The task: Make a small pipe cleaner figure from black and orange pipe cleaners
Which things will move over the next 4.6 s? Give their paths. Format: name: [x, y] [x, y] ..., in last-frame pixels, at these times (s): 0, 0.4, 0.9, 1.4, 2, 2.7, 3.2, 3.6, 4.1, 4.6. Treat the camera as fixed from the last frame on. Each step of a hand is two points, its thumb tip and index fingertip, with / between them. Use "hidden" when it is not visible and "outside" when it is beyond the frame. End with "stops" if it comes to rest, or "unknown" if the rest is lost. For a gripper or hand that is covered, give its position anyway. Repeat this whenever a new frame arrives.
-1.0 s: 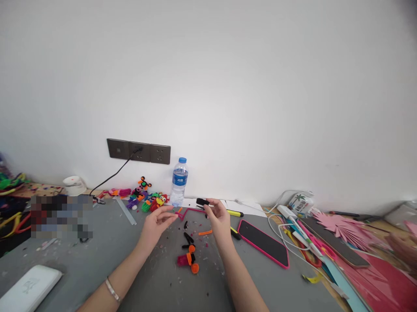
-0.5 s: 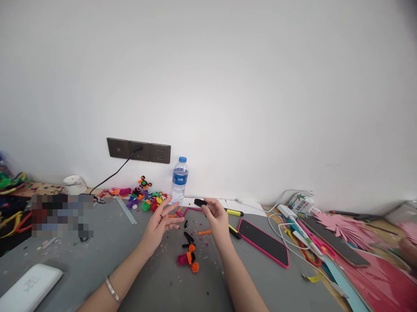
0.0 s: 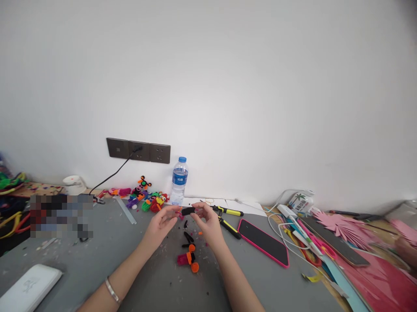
small black pipe cleaner piece: [188, 211] [181, 216] [182, 216] [182, 216] [180, 217] [180, 218] [181, 217] [182, 216] [182, 216] [181, 222]
left hand: [177, 217]/[178, 208] [178, 218]/[180, 215] [178, 219]/[177, 217] [176, 218]/[177, 218] [174, 218]/[175, 217] [175, 220]/[176, 219] [176, 219]/[177, 219] [176, 221]/[176, 220] [177, 220]/[177, 221] [178, 226]/[182, 215]
right hand: [193, 213]/[192, 208] [185, 222]/[183, 215] [187, 220]/[184, 215] [187, 219]/[185, 217] [187, 219]/[184, 217] [188, 221]/[185, 219] [188, 219]/[186, 213] [187, 217]/[186, 214] [187, 216]/[185, 212] [184, 221]/[182, 219]

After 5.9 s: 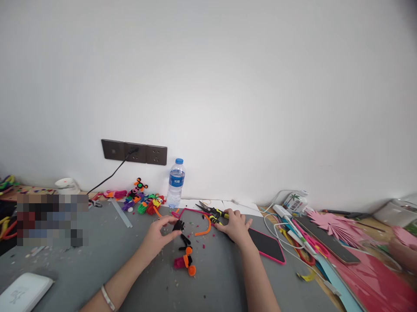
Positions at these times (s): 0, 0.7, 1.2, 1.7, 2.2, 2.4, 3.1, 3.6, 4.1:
small black pipe cleaner piece: [179, 225] [177, 224] [174, 220] [170, 216] [168, 215] [168, 215] [168, 216] [167, 215] [166, 212]
yellow and black snips: [216, 215] [240, 199] [237, 206] [192, 215] [189, 221] [190, 221] [191, 221] [189, 220] [186, 221]
left hand: [179, 230]/[178, 222] [178, 227]/[177, 223] [176, 223]/[175, 217] [173, 219]/[172, 216] [170, 217]/[170, 214] [170, 218]/[170, 216] [170, 218]/[172, 215] [167, 218]/[170, 220] [164, 216]/[166, 217]
right hand: [217, 224]/[224, 214] [238, 201]/[243, 198] [236, 204]/[233, 200] [199, 229]/[194, 212] [197, 234]/[189, 215] [197, 233]/[190, 216] [200, 231]/[192, 218] [198, 231]/[189, 218] [192, 231]/[186, 219]

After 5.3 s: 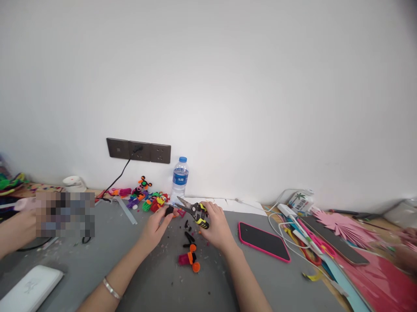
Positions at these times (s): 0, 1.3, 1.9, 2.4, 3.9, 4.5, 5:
small black pipe cleaner piece: [169, 211] [171, 214] [172, 216] [174, 219] [172, 213] stops
yellow and black snips: [197, 212] [208, 205] [201, 215] [201, 215] [203, 211] [205, 208] [214, 202]
left hand: [172, 213]/[177, 214] [173, 217]/[178, 209] [174, 218]/[181, 209] [176, 221]/[183, 213] [175, 216]/[178, 210] stops
right hand: [205, 224]/[199, 206] [212, 217]/[210, 203] [211, 221]/[202, 207] [210, 222]/[201, 207] [210, 221]/[204, 203] [211, 219]/[207, 202] [215, 212]/[216, 197]

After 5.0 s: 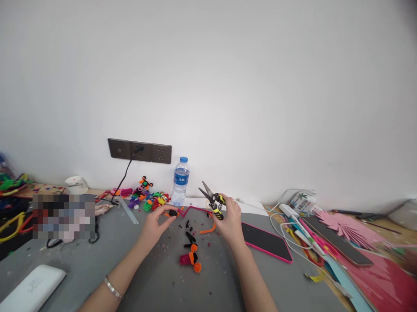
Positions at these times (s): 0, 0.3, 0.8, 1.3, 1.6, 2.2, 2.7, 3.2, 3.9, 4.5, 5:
yellow and black snips: [215, 202] [204, 212] [194, 219] stops
left hand: [174, 215]/[176, 211] [174, 215]/[172, 210] [172, 215]/[163, 218] [173, 215]/[165, 217] [174, 214]/[171, 208] [174, 213]/[171, 210] [175, 216]/[170, 212] [175, 215]/[170, 212] [175, 215]/[173, 212] stops
right hand: [217, 212]/[217, 197] [210, 222]/[203, 204] [200, 229]/[193, 212] [201, 230]/[193, 213] [204, 230]/[194, 215] [204, 229]/[195, 211] [200, 231]/[192, 212] [202, 231]/[193, 212] [205, 231]/[195, 215] [201, 231]/[193, 212] [198, 232]/[191, 214]

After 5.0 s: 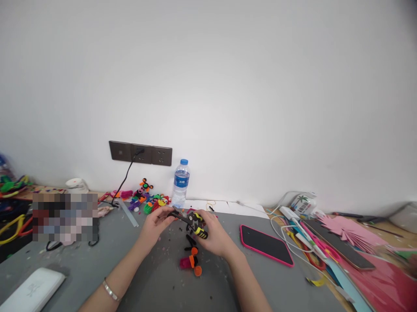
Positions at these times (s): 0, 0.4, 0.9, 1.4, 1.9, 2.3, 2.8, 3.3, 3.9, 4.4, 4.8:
yellow and black snips: [195, 223] [194, 222] [194, 222] [196, 222] [196, 222] [195, 222] [197, 218] [201, 215] [219, 205] [219, 204] [206, 210]
left hand: [174, 216]/[174, 212] [175, 218]/[175, 213] [174, 216]/[174, 212] [175, 217]/[173, 215] [175, 217]/[174, 216] [175, 217]/[172, 215] [175, 215]/[174, 212] [177, 219]/[175, 216] [179, 223]/[177, 216] [178, 221]/[176, 209] [178, 219]/[174, 214]
right hand: [199, 235]/[191, 216] [200, 234]/[192, 215] [200, 233]/[192, 215] [204, 233]/[196, 221] [203, 234]/[196, 222] [203, 233]/[196, 222] [205, 229]/[199, 218] [208, 227]/[202, 209] [214, 208]/[221, 197] [216, 210]/[221, 197] [210, 222]/[206, 202]

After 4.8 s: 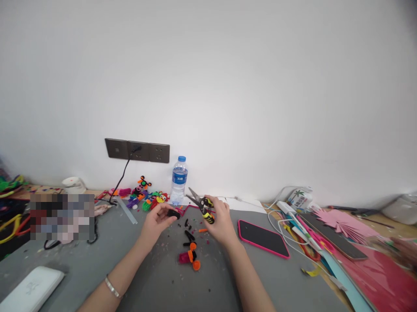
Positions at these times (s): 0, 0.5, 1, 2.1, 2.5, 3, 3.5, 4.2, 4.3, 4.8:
yellow and black snips: [205, 206] [196, 213] [197, 213] [192, 220] stops
left hand: [176, 216]/[172, 211] [173, 213]/[168, 209] [173, 215]/[172, 209] [167, 213]/[163, 207] [166, 213]/[162, 204] [166, 213]/[162, 205] [165, 214]/[160, 210] [165, 215]/[164, 210] [165, 215]/[164, 210] [171, 213]/[172, 209]
right hand: [209, 218]/[204, 199] [200, 225]/[195, 206] [201, 224]/[196, 207] [196, 231]/[191, 215] [195, 232]/[190, 216] [197, 233]/[190, 218] [196, 232]/[189, 214] [196, 231]/[190, 216] stops

